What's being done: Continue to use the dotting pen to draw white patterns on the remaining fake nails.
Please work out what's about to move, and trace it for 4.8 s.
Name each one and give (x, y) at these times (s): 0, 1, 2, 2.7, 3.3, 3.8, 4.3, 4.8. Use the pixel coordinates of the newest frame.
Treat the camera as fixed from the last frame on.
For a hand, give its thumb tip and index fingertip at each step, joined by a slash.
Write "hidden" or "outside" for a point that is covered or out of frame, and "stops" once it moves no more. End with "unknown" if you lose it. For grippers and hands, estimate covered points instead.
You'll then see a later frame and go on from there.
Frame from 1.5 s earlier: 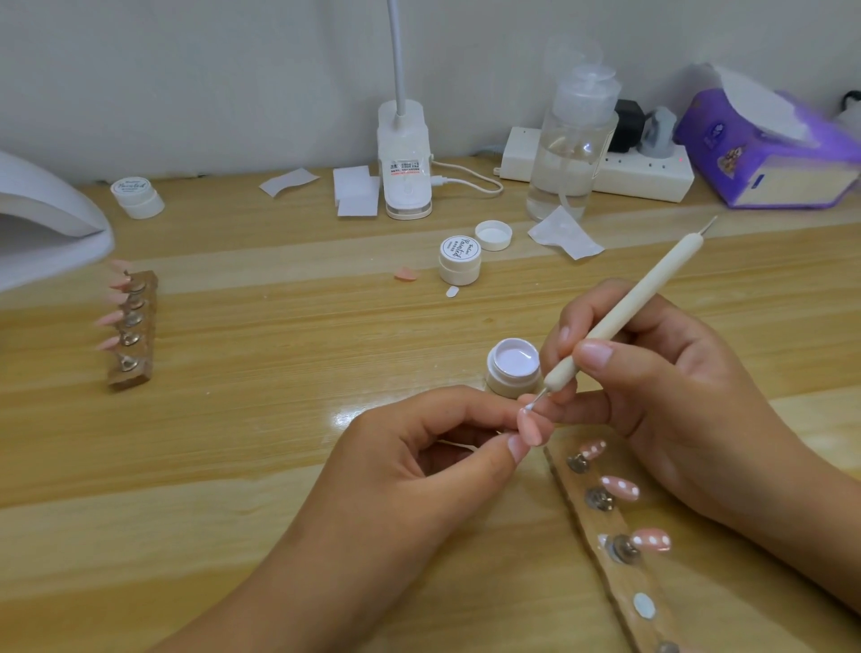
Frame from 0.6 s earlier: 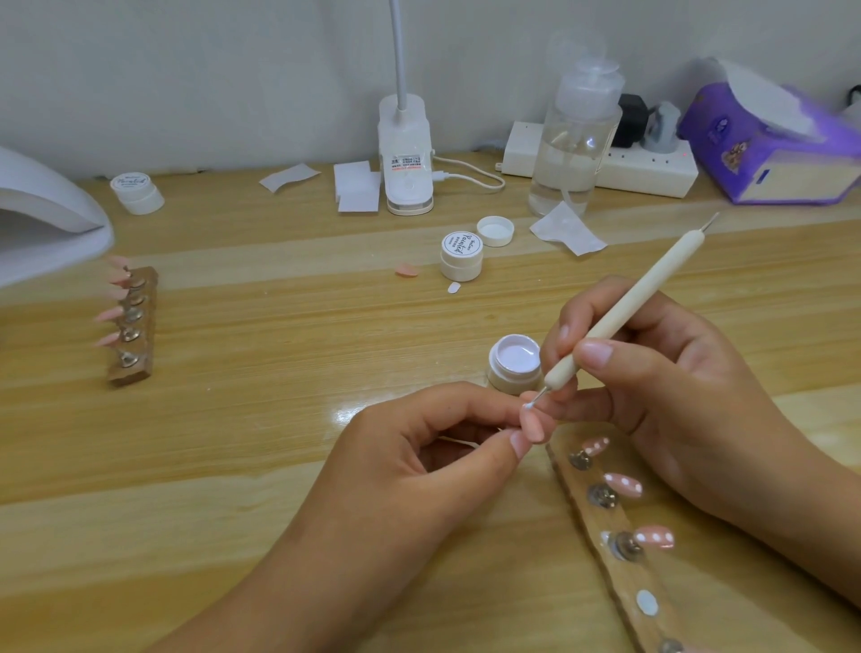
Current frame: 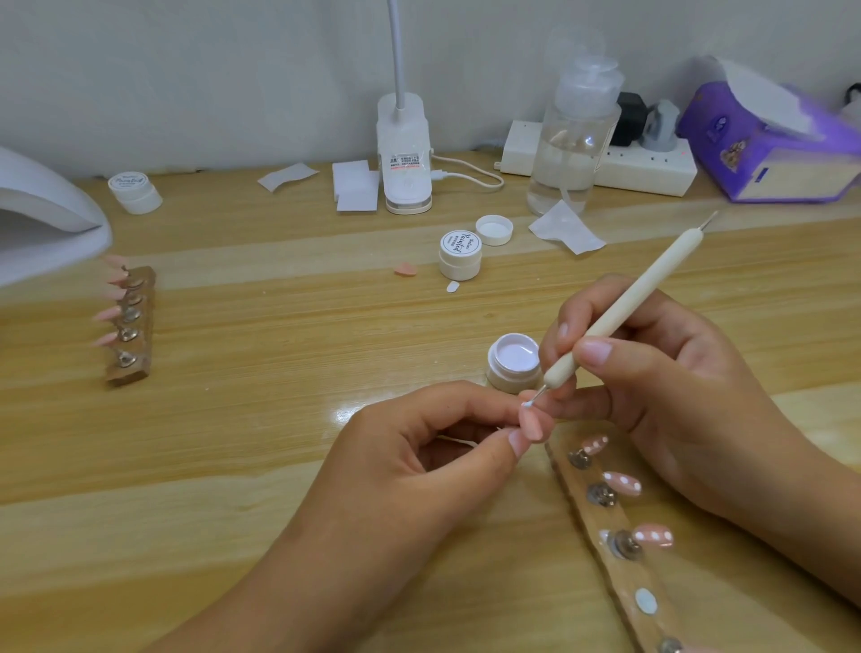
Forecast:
cream dotting pen: (626, 307) (649, 273) (648, 272) (642, 295) (640, 300) stops
pink fake nail on metal stand: (530, 423) (535, 420) (530, 413) (521, 402) stops
left hand: (545, 446)/(559, 436) (549, 449)/(562, 434) (538, 438)/(559, 423) (526, 429)/(549, 407) (530, 432)/(553, 411) stops
right hand: (581, 351)/(571, 352) (564, 311)/(549, 312) (571, 312)/(552, 300) (605, 334)/(580, 331) (596, 338)/(575, 336) (593, 341)/(574, 335) (596, 344)/(574, 341) (596, 346)/(574, 342)

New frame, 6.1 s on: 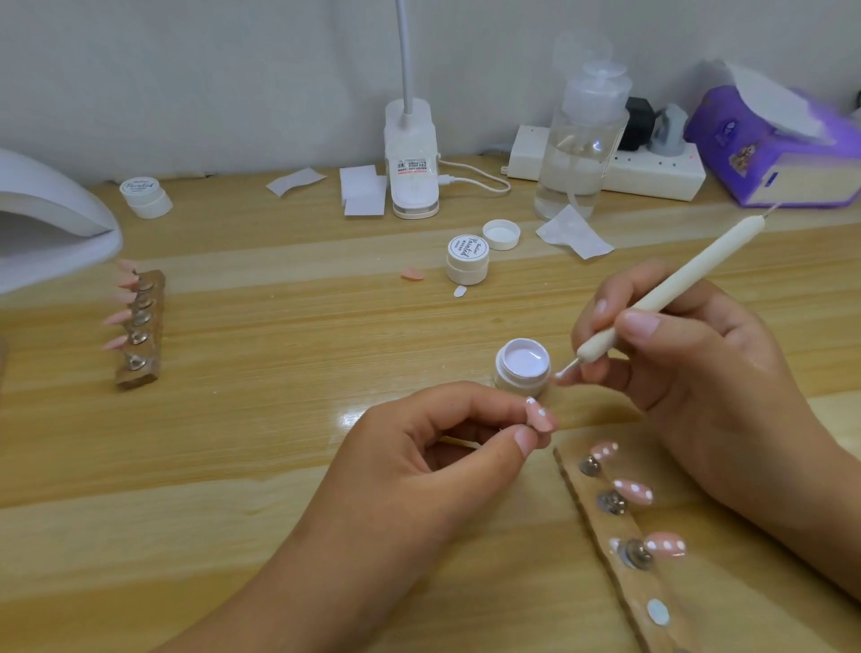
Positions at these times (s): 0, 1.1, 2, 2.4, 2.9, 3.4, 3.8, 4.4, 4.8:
cream dotting pen: (671, 288) (612, 296) (650, 297) (644, 306) (646, 311) stops
pink fake nail on metal stand: (538, 416) (537, 412) (528, 402) stops
left hand: (542, 444)/(570, 425) (555, 450)/(569, 428) (544, 431)/(553, 412) (534, 433)/(553, 416) (540, 433)/(555, 414) stops
right hand: (625, 326)/(611, 329) (556, 341)/(531, 342) (618, 332)/(606, 335) (597, 351)/(603, 344) (606, 348)/(591, 347) (604, 353)/(592, 353) stops

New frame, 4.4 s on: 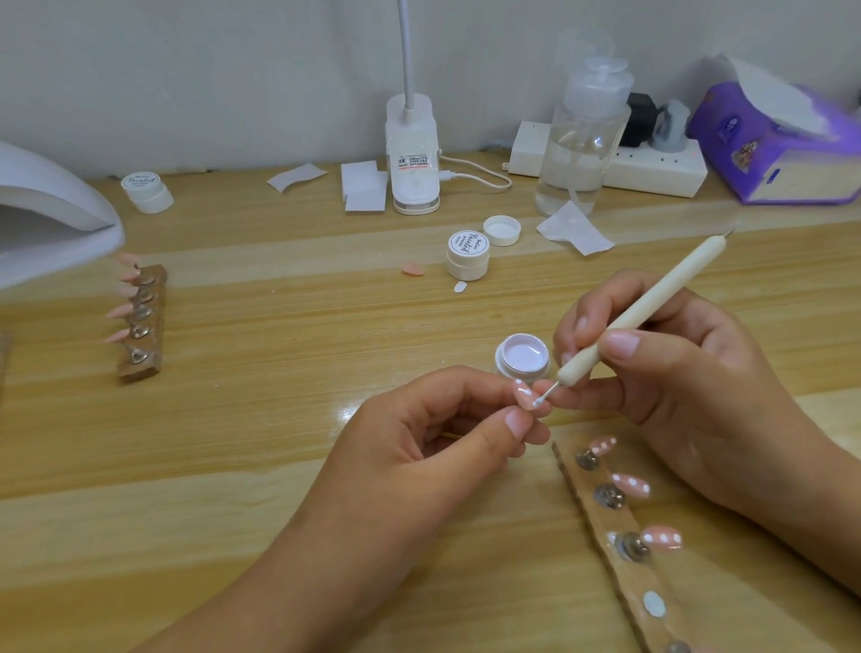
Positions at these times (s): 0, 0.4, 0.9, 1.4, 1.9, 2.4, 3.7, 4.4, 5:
cream dotting pen: (643, 310) (641, 310) (641, 311) (640, 311) (644, 309) (641, 311) (613, 288) (664, 259) (650, 293)
pink fake nail on metal stand: (526, 396) (525, 397) (526, 396) (526, 397) (527, 398) (527, 398) (540, 413) (538, 415) (549, 429)
left hand: (542, 429)/(555, 409) (543, 429)/(558, 410) (534, 428)/(554, 412) (532, 426)/(555, 411) (534, 428)/(557, 412) (535, 427)/(554, 410) (559, 452)/(549, 434) (552, 449)/(569, 437) (566, 465)/(581, 448)
right hand: (603, 346)/(589, 348) (603, 347)/(589, 349) (606, 348)/(589, 347) (600, 347)/(588, 346) (604, 347)/(590, 350) (603, 349)/(590, 348) (561, 324)/(535, 331) (625, 280)/(591, 274) (615, 330)/(607, 327)

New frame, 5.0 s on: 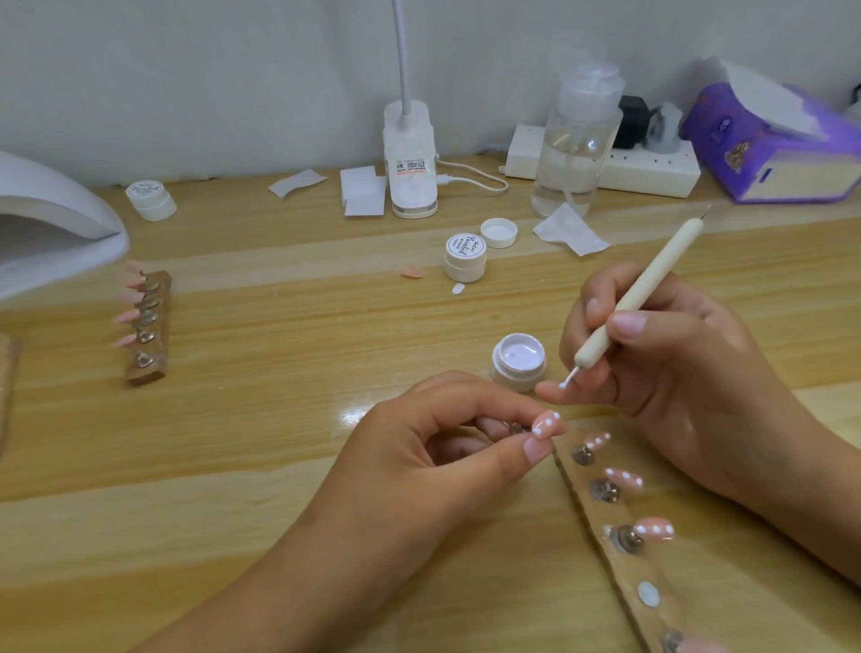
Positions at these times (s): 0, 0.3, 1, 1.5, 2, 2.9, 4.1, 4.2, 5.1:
cream dotting pen: (639, 292) (632, 303) (637, 303) (634, 304) (648, 274) (666, 257) (646, 256) (629, 267) (656, 249)
pink fake nail on metal stand: (543, 425) (537, 423) (544, 422) (544, 423) (547, 430) (737, 622) (688, 567) stops
pink fake nail on metal stand: (691, 645) (691, 645) (691, 645) (691, 645) (691, 645) (691, 645) (602, 472) (595, 459) (515, 368)
left hand: (561, 460)/(574, 443) (554, 452)/(572, 438) (552, 453)/(566, 448) (554, 452)/(566, 448) (554, 453)/(568, 441) (683, 574)/(628, 568) unknown
right hand: (607, 328)/(598, 326) (603, 348)/(587, 341) (596, 351)/(592, 349) (596, 351)/(591, 352) (617, 292)/(613, 301) (626, 259)/(636, 262) (589, 293)/(561, 293) (578, 303)/(556, 306) (613, 288)/(586, 279)

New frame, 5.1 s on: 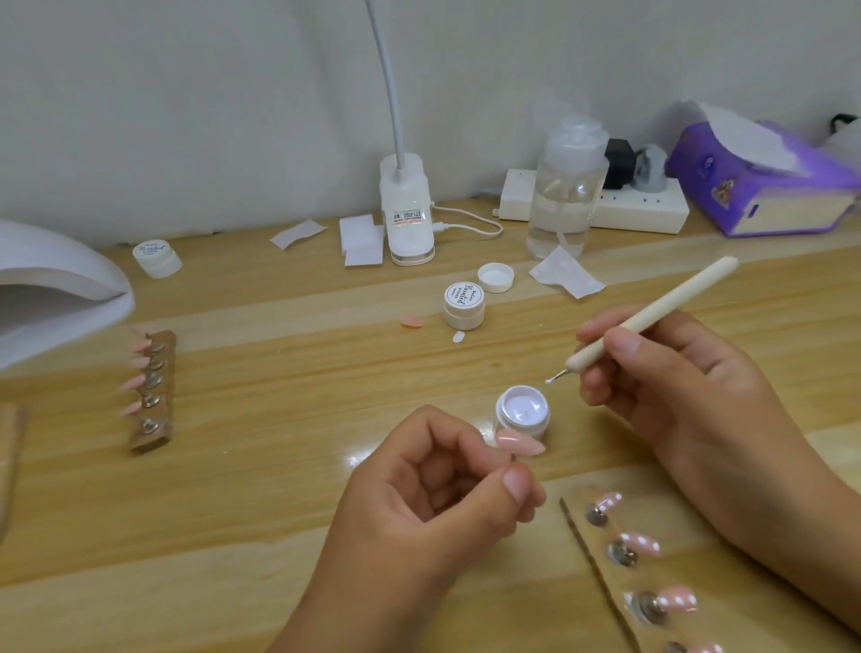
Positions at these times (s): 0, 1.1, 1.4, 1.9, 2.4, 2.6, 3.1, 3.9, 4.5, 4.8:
cream dotting pen: (650, 314) (651, 336) (647, 342) (648, 354) (638, 361) stops
pink fake nail on metal stand: (518, 443) (535, 452) (544, 465) (547, 476) (555, 485) stops
left hand: (539, 499)/(509, 488) (571, 505)/(567, 455) (571, 512)/(557, 472) (583, 518)/(562, 487) (586, 536)/(566, 508) (589, 543)/(565, 509) (586, 541)/(572, 514) stops
right hand: (610, 352)/(584, 340) (632, 368)/(578, 356) (604, 375)/(592, 386) (609, 396)/(579, 401) (590, 411)/(580, 416) (593, 418)/(578, 413) (595, 411)/(576, 412) (585, 412)/(580, 415) (597, 405)/(574, 411) (579, 414)/(577, 417)

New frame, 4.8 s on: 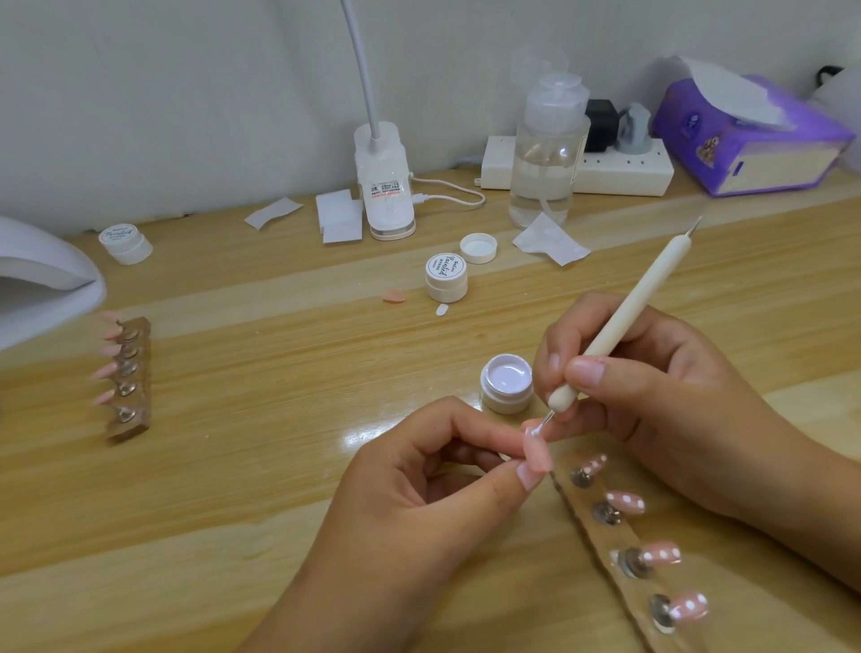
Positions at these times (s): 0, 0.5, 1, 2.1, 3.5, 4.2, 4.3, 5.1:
cream dotting pen: (622, 322) (620, 321) (664, 291) (629, 287) (612, 318) (608, 321) (608, 321) (615, 312)
pink fake nail on metal stand: (537, 450) (536, 451) (530, 444) (528, 432) (531, 444) stops
left hand: (564, 495)/(551, 471) (564, 495)/(550, 472) (563, 482)/(546, 460) (536, 471)/(548, 446) (548, 477)/(543, 458) stops
right hand: (560, 375)/(558, 379) (572, 372)/(564, 379) (579, 336)/(586, 307) (553, 329)/(543, 329) (581, 366)/(576, 363) (576, 370)/(570, 366) (577, 370)/(572, 366) (584, 351)/(579, 352)

